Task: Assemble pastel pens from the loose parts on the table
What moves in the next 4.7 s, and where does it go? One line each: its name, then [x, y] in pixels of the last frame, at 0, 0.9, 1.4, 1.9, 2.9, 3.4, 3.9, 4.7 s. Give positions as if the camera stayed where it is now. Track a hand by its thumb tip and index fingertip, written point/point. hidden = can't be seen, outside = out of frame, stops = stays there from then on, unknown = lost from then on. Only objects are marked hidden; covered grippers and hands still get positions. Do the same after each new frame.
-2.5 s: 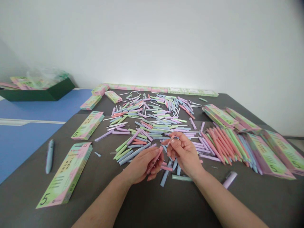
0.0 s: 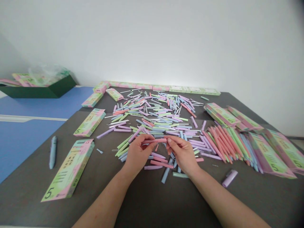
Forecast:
pink pen upper barrel: [155, 141] [155, 139] [144, 132] [134, 129] [135, 131] [150, 137] [153, 141] [154, 141]
white ink refill: hidden hidden hidden hidden hidden [176, 132] [174, 135] [170, 137]
left hand: [156, 144]/[154, 141] [155, 143]/[155, 137] [146, 135]/[144, 131] [137, 131]/[134, 127] [138, 131]/[136, 128] [151, 140]/[151, 136] [156, 143]/[155, 140] [156, 143]/[156, 140]
right hand: [168, 140]/[164, 138] [167, 143]/[165, 144] [163, 154]/[159, 156] [162, 141]/[157, 141] [160, 140]/[162, 140] [172, 134]/[174, 128] [181, 130]/[176, 134] [176, 133]/[174, 132]

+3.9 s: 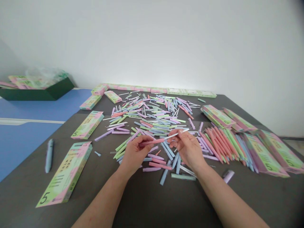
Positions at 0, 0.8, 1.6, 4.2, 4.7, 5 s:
white ink refill: [171, 136] [168, 139] [162, 133] hidden hidden hidden
right hand: [179, 131]/[174, 136] [174, 135]/[172, 134] [172, 114]/[167, 114] [141, 107]/[137, 104] [153, 110]/[149, 107] [156, 109]/[153, 109]

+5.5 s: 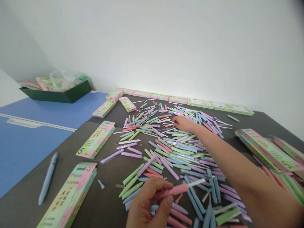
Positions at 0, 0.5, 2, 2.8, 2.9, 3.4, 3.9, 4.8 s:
pink pen upper barrel: [171, 191] [171, 191] [182, 194] [185, 201] [185, 201] [187, 205] [183, 199] [179, 192]
white ink refill: [196, 182] [195, 181] [208, 193] [211, 199] [211, 200] [214, 205] [209, 199] [202, 189]
left hand: [173, 196]/[174, 191] [171, 195]/[173, 189] [182, 203]/[181, 192] [184, 209]/[184, 198] [184, 209]/[185, 200] [188, 212]/[189, 203] [182, 204]/[184, 197] [181, 200]/[179, 188]
right hand: [174, 124]/[173, 125] [176, 125]/[174, 124] [245, 199]/[236, 189] [260, 224]/[249, 211] [256, 224]/[247, 212] [241, 221]/[232, 209] [235, 216]/[229, 207] [183, 213]/[178, 211]

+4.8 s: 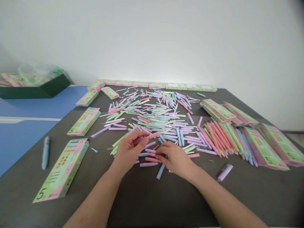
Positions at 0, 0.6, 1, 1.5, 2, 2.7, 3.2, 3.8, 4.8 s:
pink pen upper barrel: [149, 137] [149, 137] [148, 136] [149, 137] [150, 138] [151, 139] [153, 142] stops
pink pen grip section: [152, 160] [156, 155] [173, 136] [187, 125] [196, 123] [185, 129] [176, 138] [174, 140] [171, 140]
left hand: [149, 140]/[150, 136] [150, 140]/[150, 137] [148, 138]/[149, 134] [148, 139]/[150, 135] [150, 140]/[151, 136] [150, 141]/[152, 138] [153, 144]/[155, 141] stops
right hand: [157, 156]/[155, 156] [156, 154]/[157, 156] [173, 140]/[173, 139] [187, 127]/[183, 126] [194, 125]/[192, 124] [183, 132]/[181, 130] [173, 141]/[174, 138] [172, 142]/[173, 144] [174, 137]/[174, 146]

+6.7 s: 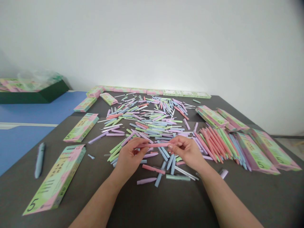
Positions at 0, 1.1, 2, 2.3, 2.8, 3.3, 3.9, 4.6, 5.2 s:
pink pen upper barrel: [149, 146] [146, 139] [147, 139] [147, 139] [147, 142] [147, 141] [147, 140] [181, 119] [215, 137]
pink pen grip section: [166, 145] [164, 142] [165, 141] [165, 142] [165, 143] [165, 143] [165, 143] [192, 130] [222, 149]
left hand: [149, 148]/[149, 142] [142, 141]/[142, 135] [142, 140]/[143, 135] [142, 138]/[141, 135] [139, 137]/[141, 142] [139, 138]/[141, 141] [140, 137]/[141, 139] [142, 143]/[139, 131] [141, 145]/[142, 136]
right hand: [168, 146]/[169, 146] [168, 145]/[169, 145] [169, 143]/[170, 142] [168, 144]/[170, 143] [168, 146]/[167, 145] [168, 144]/[169, 144] [167, 145]/[167, 144] [194, 133]/[193, 134] [225, 143]/[226, 146]

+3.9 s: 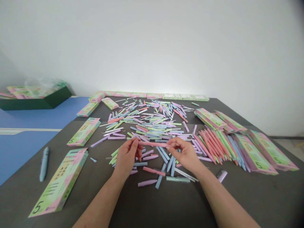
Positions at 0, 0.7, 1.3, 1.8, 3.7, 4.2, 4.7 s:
pink pen upper barrel: [148, 143] [180, 122] [214, 139] [211, 139] hidden hidden hidden
pink pen grip section: [164, 145] [190, 132] [221, 151] [217, 152] hidden hidden hidden
left hand: [140, 140]/[142, 142] [143, 146]/[140, 135] [142, 148]/[143, 139] [141, 148]/[144, 141] unknown
right hand: [167, 147]/[167, 146] [193, 135]/[192, 137] [224, 145]/[225, 148] [214, 139]/[215, 142] [152, 110]/[148, 110] [143, 113]/[143, 111] [152, 108]/[152, 109]

